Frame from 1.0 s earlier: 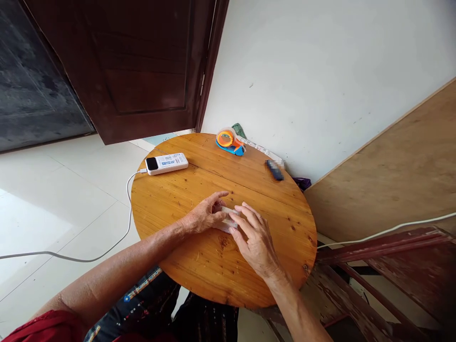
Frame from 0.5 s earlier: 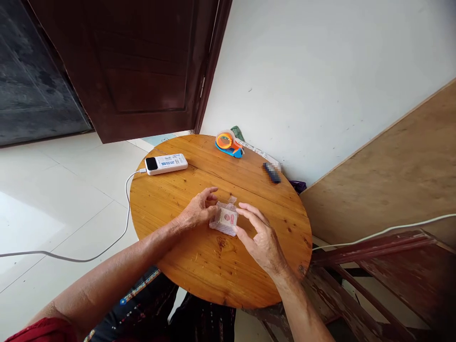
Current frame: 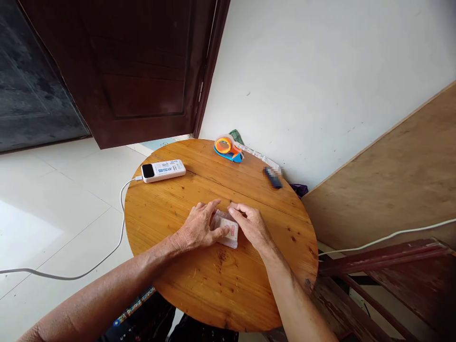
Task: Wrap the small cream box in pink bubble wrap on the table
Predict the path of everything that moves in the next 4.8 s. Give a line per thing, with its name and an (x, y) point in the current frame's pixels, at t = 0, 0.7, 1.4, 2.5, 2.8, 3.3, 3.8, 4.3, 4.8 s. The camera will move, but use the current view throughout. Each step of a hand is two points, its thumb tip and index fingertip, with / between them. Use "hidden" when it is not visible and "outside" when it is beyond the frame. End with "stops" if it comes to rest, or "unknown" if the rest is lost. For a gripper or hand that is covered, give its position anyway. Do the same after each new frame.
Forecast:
pink bubble wrap sheet: (226, 229) (226, 230) (229, 231) (229, 229) (224, 219) (234, 221) (226, 245) (221, 241) (226, 236)
small cream box: (228, 230) (227, 239) (225, 249) (227, 241) (232, 236) (232, 236) (232, 236) (247, 233) (290, 237)
left hand: (228, 229)/(220, 200) (230, 221)/(231, 206) (220, 200)/(226, 195) (218, 206)/(212, 209) (199, 193)/(197, 195) (211, 213)/(222, 194) (208, 253)/(207, 246) (219, 271)/(221, 219) (223, 266)/(223, 218)
right hand: (229, 208)/(229, 215) (249, 187)/(247, 194) (250, 202)/(246, 209) (252, 202)/(245, 208) (259, 202)/(253, 211) (253, 207)/(249, 198) (243, 277)/(238, 288) (242, 235)/(245, 217) (256, 238)/(250, 223)

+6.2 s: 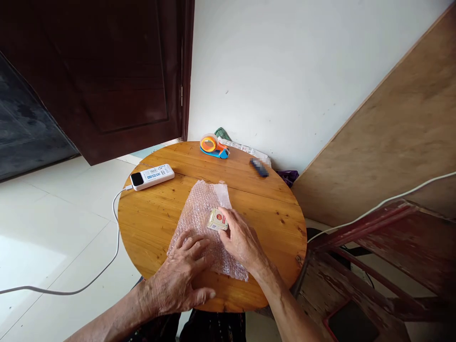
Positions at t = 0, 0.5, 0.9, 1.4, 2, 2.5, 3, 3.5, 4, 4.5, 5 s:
pink bubble wrap sheet: (207, 226) (203, 212) (206, 223) (210, 221) (210, 221) (210, 221) (211, 225) (220, 208) stops
small cream box: (219, 219) (189, 228) (223, 225) (217, 223) (217, 222) (217, 221) (217, 221) (221, 221) (221, 220) (221, 220) hidden
left hand: (219, 295)/(219, 260) (213, 289)/(218, 255) (217, 300)/(218, 262) (213, 295)/(216, 262) (209, 290)/(216, 261) (208, 291)/(216, 260) (202, 259)/(209, 256) (213, 227)/(213, 232) (216, 221)/(213, 217) (215, 217)/(215, 221) (215, 216)/(217, 213)
right hand: (225, 227)/(216, 207) (199, 237)/(185, 215) (231, 230)/(220, 214) (223, 232)/(218, 210) (225, 234)/(221, 209) (223, 229)/(219, 215) (225, 236)/(224, 209) (231, 220)/(223, 210) (227, 218)/(230, 222) (229, 219)/(232, 224) (225, 226)/(219, 223)

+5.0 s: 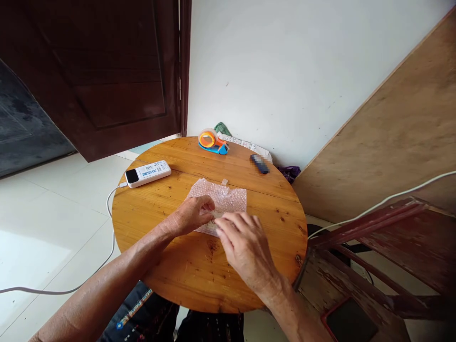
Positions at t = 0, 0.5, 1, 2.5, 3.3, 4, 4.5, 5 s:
pink bubble wrap sheet: (218, 204) (216, 203) (214, 201) (228, 208) (218, 204) (218, 209) stops
left hand: (212, 214)/(213, 211) (191, 209)/(199, 197) (183, 210)/(177, 207) (215, 220)/(219, 217) (219, 221)/(217, 218) (213, 225)/(218, 205) (214, 227)/(226, 214) (215, 228)/(222, 213)
right hand: (221, 225)/(215, 222) (211, 229)/(209, 223) (208, 225)/(208, 221) (235, 223)/(246, 206) (225, 217)/(222, 204) (232, 225)/(230, 198) (230, 209)/(222, 193) (230, 194)/(234, 188)

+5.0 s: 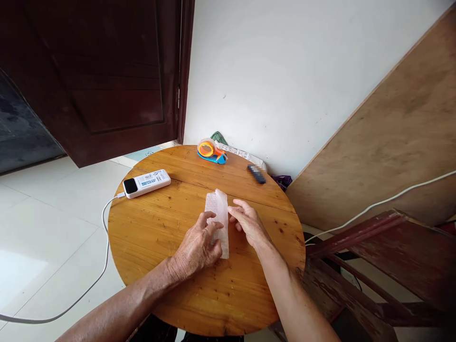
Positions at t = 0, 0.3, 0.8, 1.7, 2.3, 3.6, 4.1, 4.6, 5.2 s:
pink bubble wrap sheet: (218, 221) (218, 223) (218, 225) (219, 220) (220, 222) (219, 242) (218, 243) (217, 228) (219, 226)
left hand: (216, 242)/(223, 226) (214, 242)/(220, 206) (215, 242)/(214, 201) (216, 243)/(230, 222) (215, 242)/(227, 231) (213, 237)/(218, 229) (212, 244)/(216, 234) (213, 216)/(209, 224) (218, 228)/(214, 202)
right hand: (230, 206)/(233, 199) (232, 208)/(216, 201) (229, 202)/(217, 204) (219, 201)/(224, 202) (221, 197)/(221, 197) (223, 255)/(216, 253) (228, 239)/(222, 238) (218, 225)/(220, 198) (226, 208)/(227, 200)

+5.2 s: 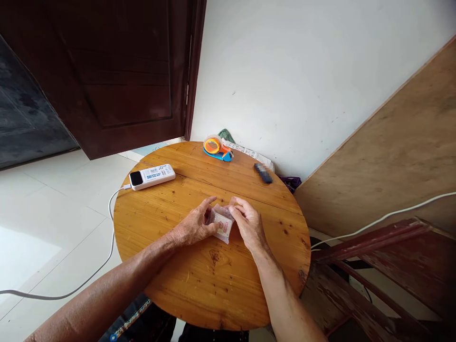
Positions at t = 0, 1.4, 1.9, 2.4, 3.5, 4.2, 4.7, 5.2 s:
left hand: (220, 224)/(217, 198) (217, 219)/(221, 205) (216, 222)/(226, 216) (215, 223)/(223, 221) (212, 218)/(216, 215) (206, 212)/(208, 201) (213, 220)/(212, 201) (212, 220)/(211, 201)
right hand: (230, 205)/(231, 198) (224, 233)/(217, 219) (227, 231)/(220, 222) (228, 233)/(227, 218) (226, 231)/(220, 216) (242, 190)/(240, 192) (227, 227)/(226, 224) (228, 214)/(226, 221)

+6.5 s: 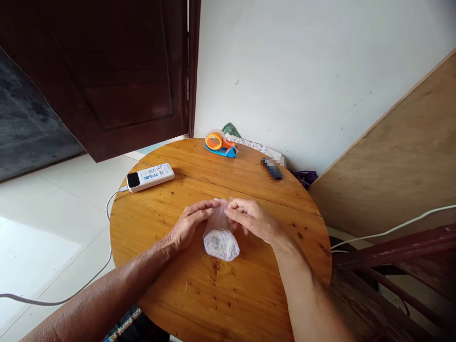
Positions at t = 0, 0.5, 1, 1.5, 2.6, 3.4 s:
pink bubble wrap sheet: (221, 233) (227, 227) (224, 227) (224, 226) (222, 214) (217, 225)
small cream box: hidden (224, 246) (224, 246) (217, 242) (221, 228) (221, 228)
left hand: (214, 210)/(221, 205) (196, 194)/(209, 190) (211, 206)/(208, 204) (218, 217)/(211, 194) (215, 223)/(219, 208) (210, 240)/(220, 240)
right hand: (224, 211)/(230, 218) (246, 198)/(248, 205) (233, 201)/(234, 200) (227, 203)/(224, 203) (234, 204)/(228, 206) (235, 220)/(229, 221)

